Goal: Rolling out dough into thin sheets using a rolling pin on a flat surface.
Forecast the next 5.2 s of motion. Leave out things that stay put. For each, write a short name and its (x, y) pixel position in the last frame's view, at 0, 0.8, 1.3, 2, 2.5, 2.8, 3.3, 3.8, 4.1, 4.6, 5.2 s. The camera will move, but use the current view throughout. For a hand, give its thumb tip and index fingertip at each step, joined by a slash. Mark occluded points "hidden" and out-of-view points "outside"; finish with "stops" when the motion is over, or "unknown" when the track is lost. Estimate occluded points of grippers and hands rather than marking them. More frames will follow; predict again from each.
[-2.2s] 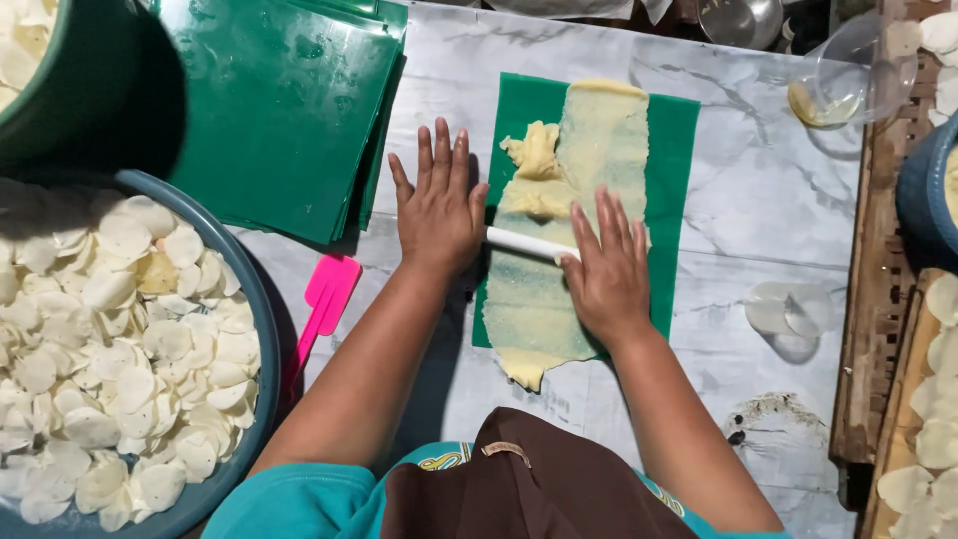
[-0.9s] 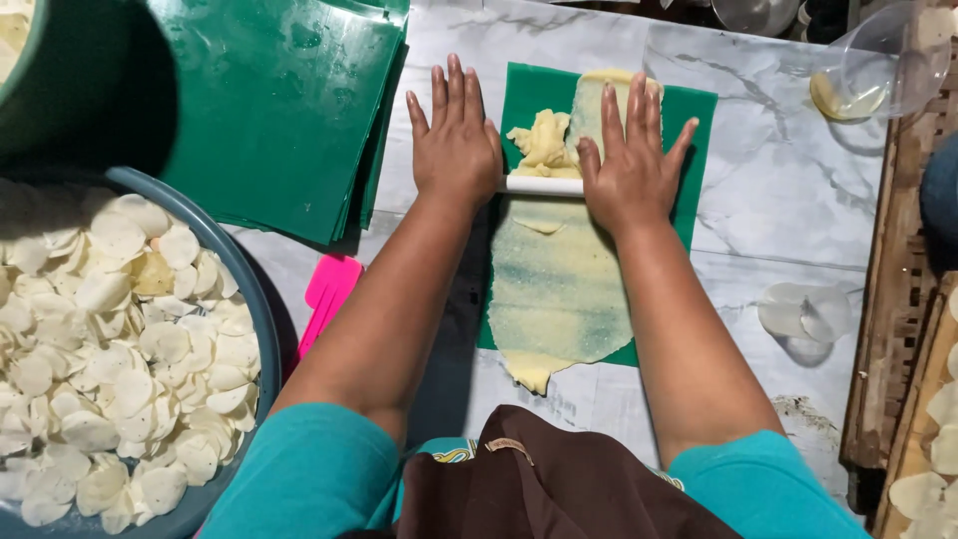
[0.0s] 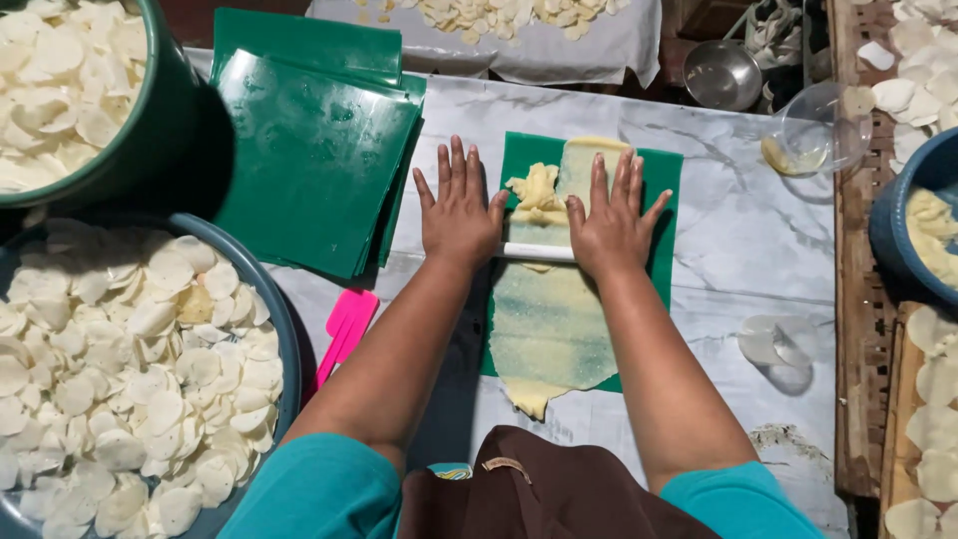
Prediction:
white rolling pin: (539, 253) (531, 282) (532, 284) (531, 279) (547, 247) (535, 227) (539, 200) (538, 207) (539, 189) (548, 180) (540, 167)
left hand: (509, 194)/(475, 154) (495, 269)/(478, 230) (494, 272)/(483, 231) (494, 257)/(482, 218) (484, 239)/(489, 227) (503, 234)/(494, 193) (508, 176)/(490, 142) (502, 188)/(490, 152) (504, 149)/(488, 111) (501, 169)/(496, 134) (500, 132)/(488, 97)
right hand: (568, 203)/(597, 162) (562, 265)/(593, 223) (558, 275)/(590, 231) (557, 265)/(577, 221) (602, 270)/(588, 233) (569, 251)/(587, 201) (568, 191)/(593, 150) (567, 209)/(596, 165) (570, 173)/(594, 127) (599, 200)/(582, 166) (574, 136)/(597, 98)

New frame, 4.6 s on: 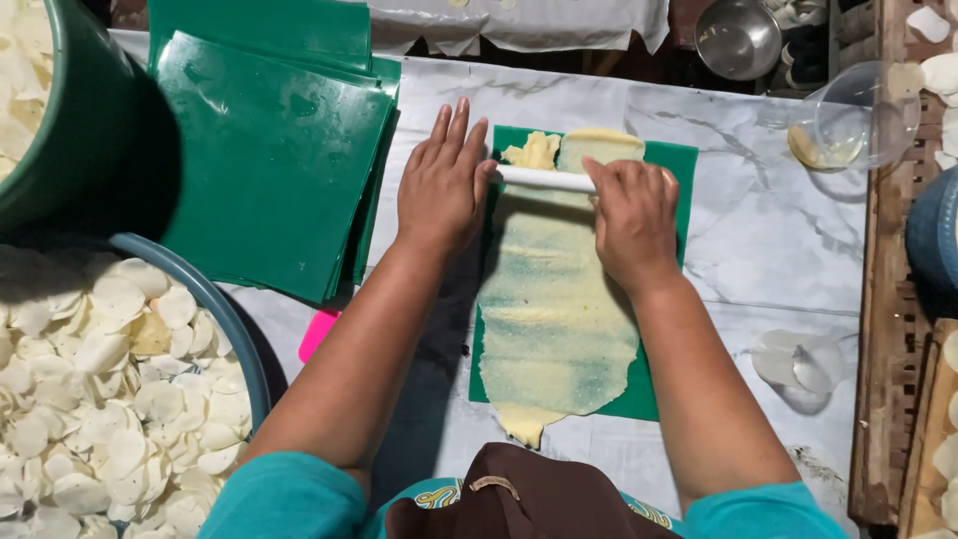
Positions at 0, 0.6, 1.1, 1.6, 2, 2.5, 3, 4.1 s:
white rolling pin: (545, 178) (536, 159) (536, 162) (534, 182) (534, 191) (526, 239) (527, 247) (517, 319)
thin yellow dough sheet: (560, 281) (554, 272) (551, 268) (553, 263) (554, 268) stops
left hand: (490, 165)/(485, 123) (490, 118)/(475, 75) (490, 118)/(478, 72) (483, 166)/(474, 118) (477, 124)/(453, 74) (475, 230)/(454, 184) (476, 179)/(452, 135) (455, 286)/(433, 236)
right hand: (603, 201)/(585, 163) (575, 123)/(603, 76) (573, 135)/(605, 90) (569, 189)/(603, 139) (589, 128)/(628, 82) (577, 246)/(604, 198) (577, 194)/(605, 147) (574, 306)/(600, 261)

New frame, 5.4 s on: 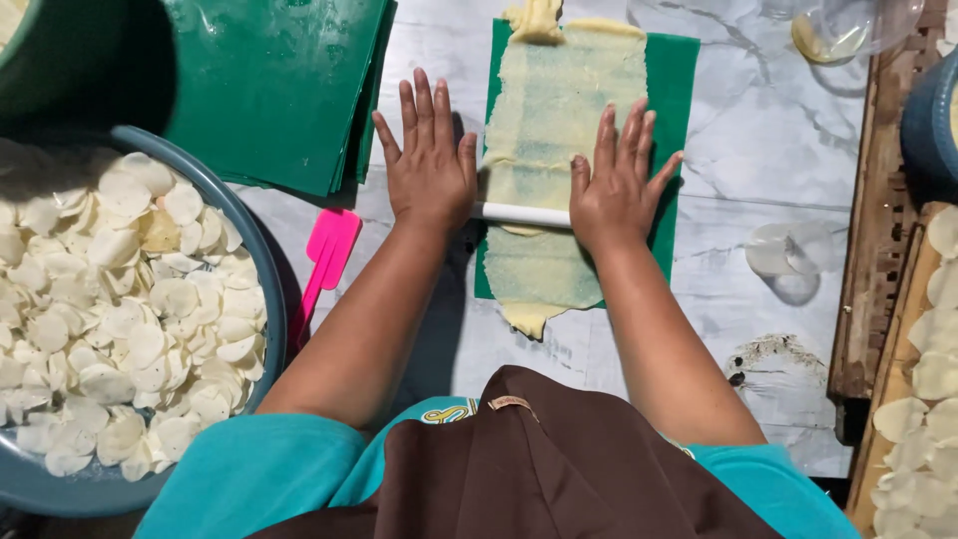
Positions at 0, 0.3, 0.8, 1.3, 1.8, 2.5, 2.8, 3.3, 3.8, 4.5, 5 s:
white rolling pin: (524, 216) (517, 240) (514, 253) (507, 304) (489, 293) (462, 257) (459, 259) (462, 256) (473, 261) (614, 250) (616, 245)
small piece of dough: hidden hidden hidden hidden hidden (529, 346) (517, 393) (648, 242) (647, 247) (675, 237) (675, 237)
left hand: (475, 132)/(444, 83) (469, 202)/(443, 153) (461, 190)/(434, 139) (458, 308)/(439, 259) (417, 334)/(415, 319) (401, 324)/(400, 314) (400, 324)/(398, 315) (400, 325)/(400, 317) (411, 322)/(408, 315) (578, 231)/(565, 188) (581, 224)/(571, 175)
right hand: (575, 158)/(607, 111) (565, 222)/(592, 179) (570, 207)/(596, 163) (561, 319)/(574, 274) (563, 352)/(576, 329) (524, 351)/(525, 340) (525, 392)/(521, 375) (644, 252)/(664, 238) (651, 246)/(658, 243) (658, 255)/(679, 209) (653, 256)/(687, 206)

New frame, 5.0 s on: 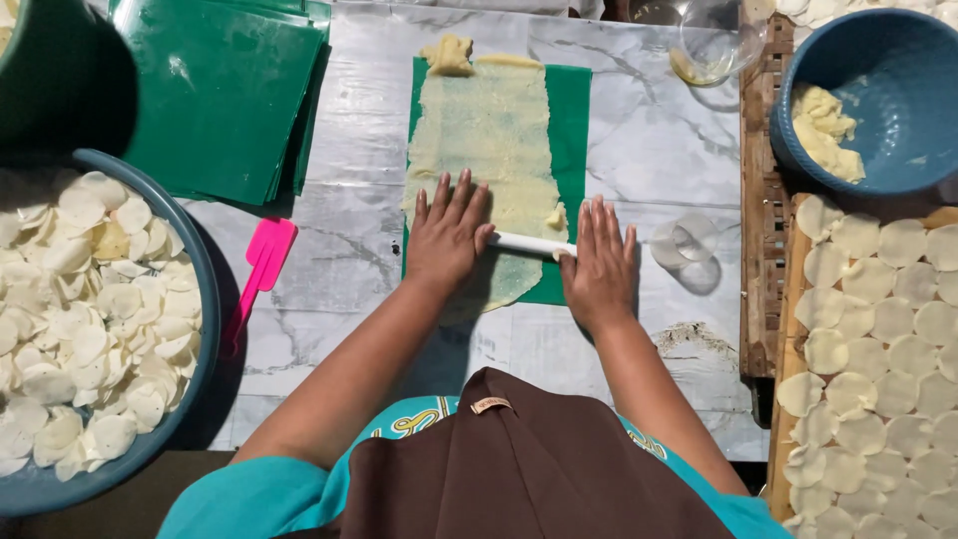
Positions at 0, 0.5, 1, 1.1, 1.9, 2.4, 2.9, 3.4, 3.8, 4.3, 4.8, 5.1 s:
white rolling pin: (525, 244) (542, 211) (537, 219) (536, 222) (534, 219) (525, 262) (517, 262) (527, 236) (540, 204) (535, 212) (534, 192) (530, 182)
left hand: (492, 226)/(482, 184) (507, 199)/(498, 161) (512, 178)/(500, 138) (509, 187)/(499, 145) (504, 177)/(488, 137) (486, 268)/(489, 231) (481, 264)/(490, 246) (483, 239)/(496, 224) (515, 176)/(502, 137) (509, 193)/(498, 151) (507, 151)/(491, 112) (503, 138)/(485, 92)
right hand: (560, 253)/(582, 206) (586, 241)/(592, 201) (574, 199)/(597, 168) (570, 206)/(594, 173) (565, 181)/(597, 144) (571, 281)/(572, 244) (549, 149)/(542, 122) (585, 233)/(589, 202) (568, 182)/(588, 142) (563, 207)/(596, 162) (568, 153)/(597, 119) (581, 126)/(596, 96)

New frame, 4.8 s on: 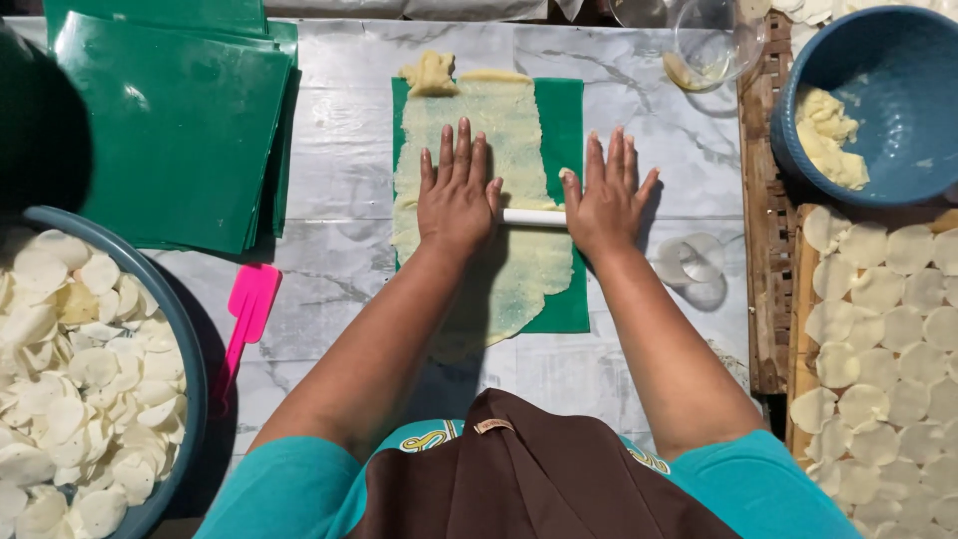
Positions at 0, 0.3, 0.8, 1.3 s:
left hand: (501, 177)/(480, 135) (496, 163)/(473, 113) (500, 199)/(480, 151) (496, 200)/(476, 154)
right hand: (565, 174)/(593, 136) (578, 148)/(592, 115) (555, 155)/(551, 126) (424, 92)/(428, 57)

